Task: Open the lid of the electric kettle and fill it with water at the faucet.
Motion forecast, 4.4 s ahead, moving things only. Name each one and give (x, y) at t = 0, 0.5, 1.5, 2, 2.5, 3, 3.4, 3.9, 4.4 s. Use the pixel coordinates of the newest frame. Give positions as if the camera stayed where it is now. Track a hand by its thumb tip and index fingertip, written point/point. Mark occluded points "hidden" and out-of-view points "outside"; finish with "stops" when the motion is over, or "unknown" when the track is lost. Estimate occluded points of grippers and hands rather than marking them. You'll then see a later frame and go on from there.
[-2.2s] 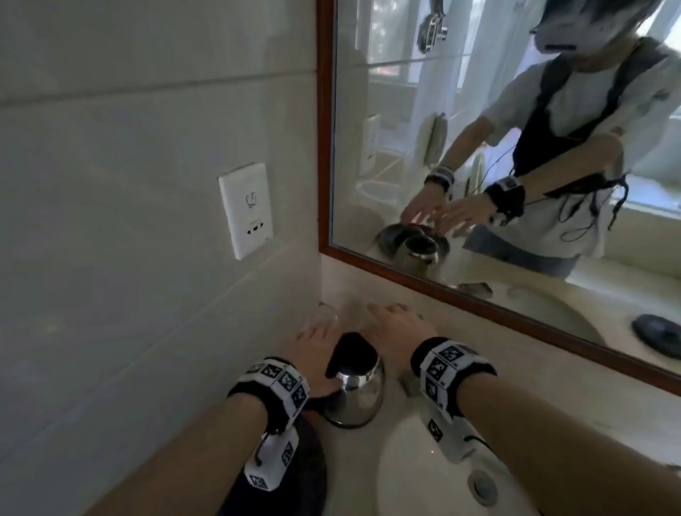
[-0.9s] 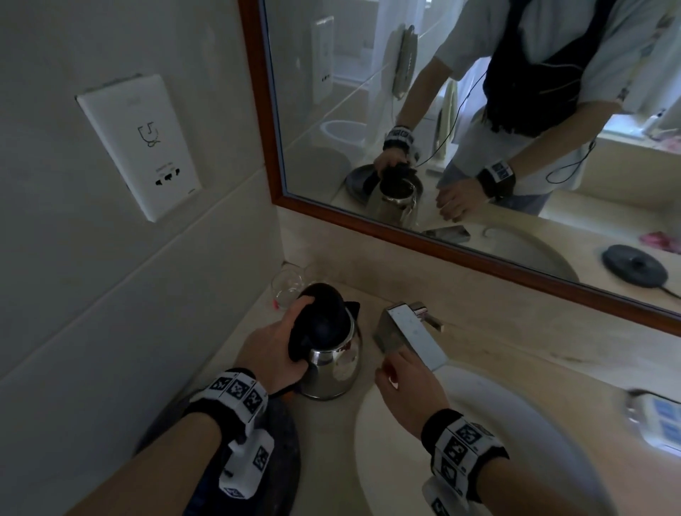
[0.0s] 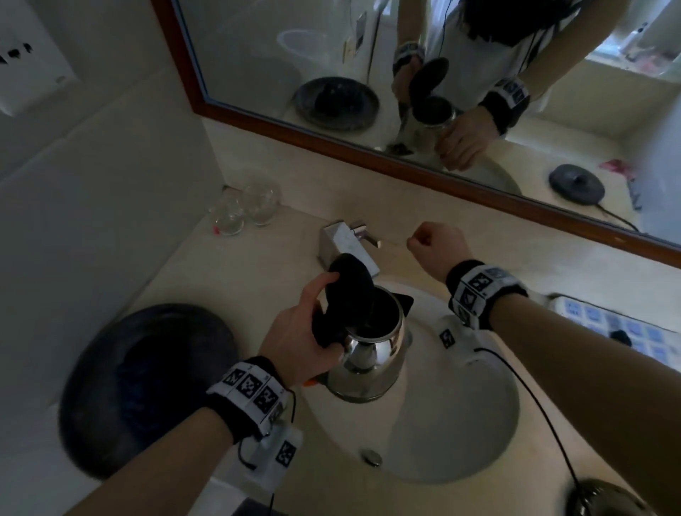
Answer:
steel electric kettle with black lid: (364, 343) (370, 338) (363, 305) stops
left hand: (339, 340)/(336, 273) (355, 340)/(349, 287) (344, 312)/(330, 262) (344, 308)/(330, 257) (342, 307)/(328, 255) stops
right hand: (409, 238)/(413, 245) (368, 238)/(383, 254) (373, 233)/(382, 245) stops

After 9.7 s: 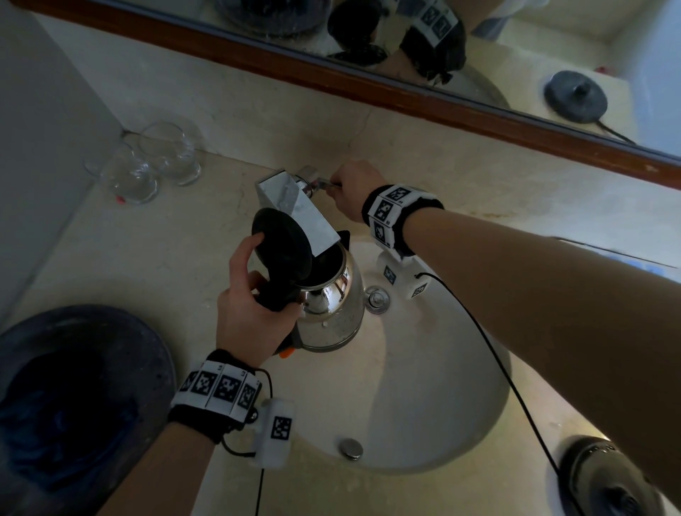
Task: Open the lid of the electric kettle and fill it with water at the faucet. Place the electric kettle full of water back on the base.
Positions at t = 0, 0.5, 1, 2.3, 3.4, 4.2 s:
steel electric kettle with black lid: (321, 294) (321, 293) (321, 293) (332, 321) (429, 329) outside
left hand: (296, 299)/(260, 237) (298, 298)/(261, 236) (296, 298)/(260, 236) (309, 332)/(304, 256) (423, 336)/(438, 295) outside
right hand: (332, 187)/(340, 198) (331, 186)/(339, 197) (330, 186)/(339, 197) (381, 299)/(364, 279) (522, 329)/(496, 295) outside

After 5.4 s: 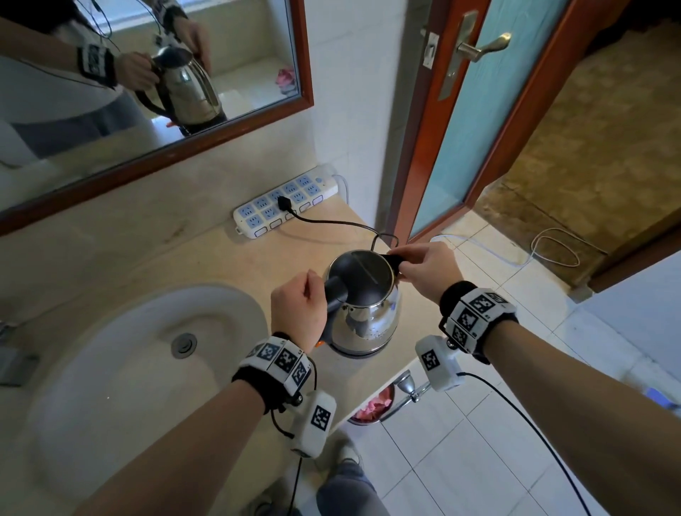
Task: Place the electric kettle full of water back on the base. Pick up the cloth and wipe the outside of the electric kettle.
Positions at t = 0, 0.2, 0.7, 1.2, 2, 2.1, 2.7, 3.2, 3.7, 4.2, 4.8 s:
steel electric kettle with black lid: (360, 302) (362, 304) (349, 316) stops
dark blue cloth: hidden hidden hidden hidden hidden hidden outside outside outside (138, 358) (385, 318)
left hand: (310, 275)/(310, 299) (312, 278)/(312, 305) (280, 249)/(283, 264) outside outside outside outside outside outside outside/(56, 349) (329, 301)/(327, 273)
right hand: (406, 267)/(385, 255) (407, 271)/(386, 258) (374, 225)/(356, 202) (74, 166)/(64, 151) outside outside outside outside outside (133, 358)/(133, 318) (395, 335)/(413, 302)

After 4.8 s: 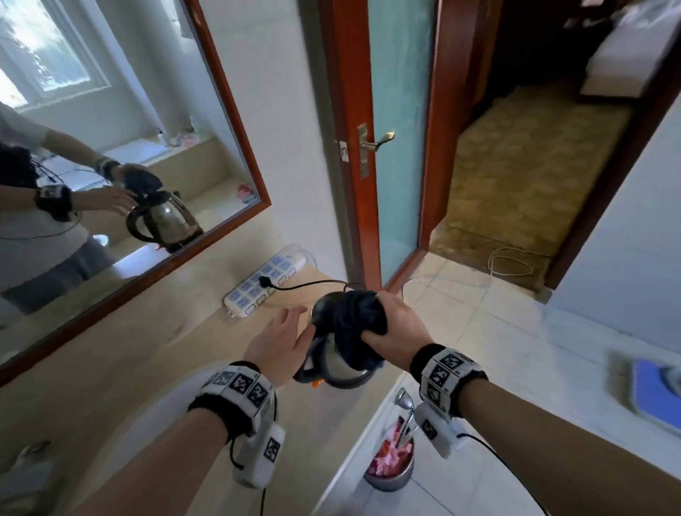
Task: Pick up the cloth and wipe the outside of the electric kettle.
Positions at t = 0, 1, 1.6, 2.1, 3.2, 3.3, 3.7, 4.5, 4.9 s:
steel electric kettle with black lid: (340, 351) (346, 327) (346, 327) (339, 329) (346, 325) (346, 326) (346, 324) (343, 331) (340, 333)
dark blue cloth: (353, 325) (333, 373) (325, 370) (346, 322) (371, 362) (371, 354) (374, 344) (373, 316) (379, 331)
left hand: (312, 325)/(306, 309) (323, 328)/(315, 336) (320, 326)/(315, 336) (320, 327)/(313, 338) (321, 311)/(315, 323) (315, 308)/(315, 320) (311, 312)/(314, 330) (299, 305)/(304, 319) (297, 300)/(298, 311)
right hand: (363, 333)/(370, 308) (323, 390)/(336, 371) (317, 393)/(327, 376) (343, 338)/(356, 321) (382, 365)/(383, 346) (383, 349)/(381, 332) (387, 323)/(376, 321) (382, 293)/(370, 306) (381, 309)/(368, 310)

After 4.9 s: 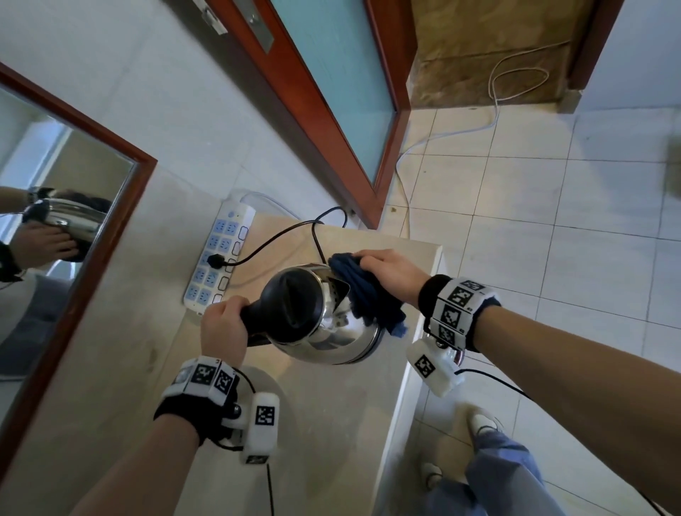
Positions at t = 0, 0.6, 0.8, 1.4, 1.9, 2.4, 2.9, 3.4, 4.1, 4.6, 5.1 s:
steel electric kettle with black lid: (317, 314) (315, 315) (314, 313) (314, 309) (313, 313) (312, 317) (309, 316) (297, 329) (303, 331) (308, 339) (308, 339)
dark blue cloth: (368, 290) (333, 272) (355, 279) (358, 279) (353, 277) (363, 296) (355, 298) (332, 313) (342, 330) (374, 341) (235, 238)
left hand: (241, 297)/(250, 309) (253, 264)/(262, 281) (257, 256)/(266, 273) (272, 239)/(277, 262) (268, 243)/(273, 264) (250, 261)/(262, 279) (232, 310)/(235, 306) (248, 338)/(247, 327) (266, 351)/(257, 337) (252, 339)/(258, 348) (7, 356)/(34, 360)
right hand: (359, 260)/(342, 265) (323, 243)/(306, 252) (336, 245)/(331, 266) (331, 255)/(332, 268) (331, 255)/(328, 268) (364, 268)/(342, 264) (363, 272)/(340, 259) (338, 310)/(349, 270) (350, 338)/(360, 288) (374, 330)/(378, 305) (197, 219)/(190, 165)

